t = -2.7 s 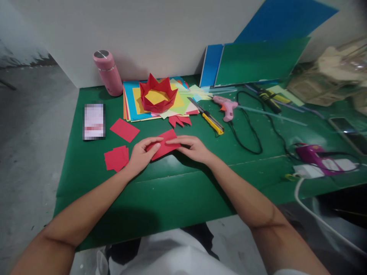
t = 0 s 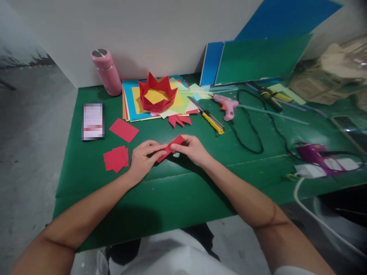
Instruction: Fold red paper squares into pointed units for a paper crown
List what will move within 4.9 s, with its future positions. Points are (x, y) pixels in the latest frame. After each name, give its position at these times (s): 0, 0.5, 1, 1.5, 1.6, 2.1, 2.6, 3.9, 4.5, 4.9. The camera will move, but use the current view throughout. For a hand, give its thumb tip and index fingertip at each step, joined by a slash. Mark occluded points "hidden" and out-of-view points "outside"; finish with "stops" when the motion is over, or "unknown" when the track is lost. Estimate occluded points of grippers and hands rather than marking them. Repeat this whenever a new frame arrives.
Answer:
red paper piece: (170, 148) (169, 149) (169, 148) (167, 149) (167, 150) (166, 150) (166, 150) (163, 152) stops
left hand: (165, 149)/(168, 145) (165, 149)/(169, 145) (163, 148)/(167, 145) (164, 151)/(167, 152) (163, 151)/(168, 152) (163, 151)/(166, 151) (164, 151)/(166, 153) (151, 165)/(157, 170) (153, 162)/(157, 169) (154, 146)/(158, 147)
right hand: (170, 147)/(173, 148) (169, 146)/(173, 147) (169, 146)/(172, 147) (168, 147)/(167, 137) (169, 147)/(167, 136) (171, 147)/(169, 147) (172, 148)/(168, 145) (165, 152)/(170, 144) (168, 148)/(159, 145) (166, 149)/(165, 152)

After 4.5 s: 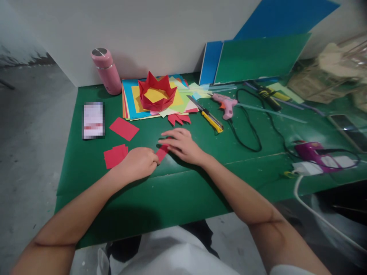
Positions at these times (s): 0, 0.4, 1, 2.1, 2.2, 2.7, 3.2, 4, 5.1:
red paper piece: (162, 152) (162, 151) (165, 145) (166, 143) stops
left hand: (153, 161)/(157, 167) (154, 144)/(158, 146) (159, 147)/(162, 145) (161, 151)/(164, 145) (161, 150)/(164, 146) (160, 151)/(163, 146) (156, 151)/(163, 145) (159, 151)/(164, 146) (160, 150)/(164, 145)
right hand: (167, 146)/(159, 144) (166, 148)/(165, 150) (165, 153)/(166, 151) (166, 151)/(169, 152) (166, 151)/(169, 152) (167, 154)/(164, 154) (167, 154)/(165, 155) (166, 154)/(164, 155) (169, 155)/(168, 157)

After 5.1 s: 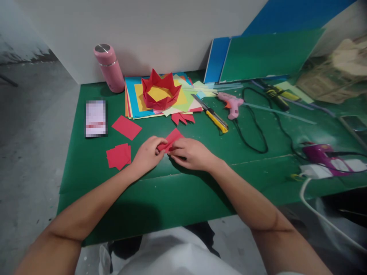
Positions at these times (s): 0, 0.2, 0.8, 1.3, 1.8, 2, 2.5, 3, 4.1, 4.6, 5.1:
red paper piece: (170, 141) (170, 143) (170, 146) (176, 147) (179, 151) (181, 153) stops
left hand: (162, 150)/(167, 145) (162, 150)/(167, 144) (161, 148)/(162, 137) (173, 162)/(175, 150) (172, 161)/(174, 157) (172, 162)/(174, 158) (170, 160)/(173, 150) (168, 160)/(173, 151) (169, 160)/(173, 151) (169, 160)/(173, 151) (170, 160)/(171, 149)
right hand: (172, 155)/(171, 156) (175, 151)/(175, 154) (168, 151)/(164, 133) (175, 143)/(175, 144) (176, 142)/(171, 140) (176, 142)/(172, 142) (176, 143)/(176, 144) (173, 142)/(176, 145) (176, 144)/(172, 147) (176, 144)/(172, 147) (177, 146)/(172, 148)

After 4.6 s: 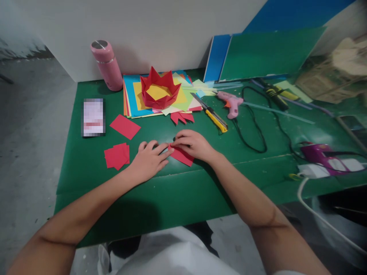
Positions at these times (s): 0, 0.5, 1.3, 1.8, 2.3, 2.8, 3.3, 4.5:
right hand: (175, 144)/(171, 146) (176, 146)/(171, 148) (186, 140)/(174, 143) (174, 143)/(173, 142) (173, 144)/(172, 145) (175, 146)/(173, 147) (176, 149)/(174, 147) (177, 148)/(174, 147)

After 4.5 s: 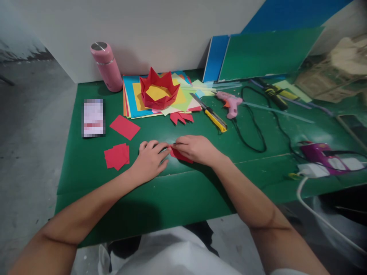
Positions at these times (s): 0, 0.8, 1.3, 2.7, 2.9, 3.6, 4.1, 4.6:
red paper piece: (180, 154) (182, 153) (176, 150) (171, 149) stops
left hand: (168, 158)/(171, 151) (169, 157)/(173, 148) (168, 156)/(171, 149) (163, 149)/(169, 149) (164, 149)/(166, 150) (168, 149)/(165, 150) stops
right hand: (176, 148)/(174, 147) (184, 147)/(180, 148) (179, 147)/(173, 145) (174, 154)/(170, 152) (174, 153)/(171, 153) (173, 149)/(175, 150) stops

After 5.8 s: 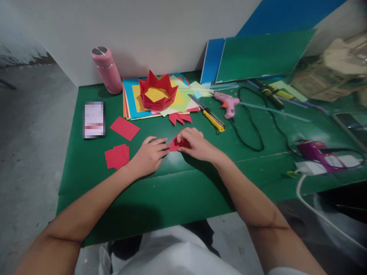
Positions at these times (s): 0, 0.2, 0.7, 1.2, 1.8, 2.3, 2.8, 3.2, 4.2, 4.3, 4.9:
red paper piece: (178, 144) (175, 142) (170, 146) (170, 146) (172, 148) (173, 149) stops
left hand: (163, 153)/(171, 155) (166, 155)/(171, 156) (174, 169)/(180, 163) (174, 169)/(179, 164) (174, 170)/(178, 159) (173, 170)/(177, 159) (174, 170)/(178, 159) (174, 170)/(177, 159) (175, 171)/(174, 141) stops
right hand: (177, 148)/(179, 144) (177, 146)/(178, 140) (175, 144)/(173, 135) (173, 146)/(173, 136) (175, 140)/(175, 139) (173, 142)/(172, 144) (174, 142)/(172, 145) (174, 142)/(171, 145) (174, 143)/(172, 146) (175, 143)/(173, 145) (183, 141)/(176, 145)

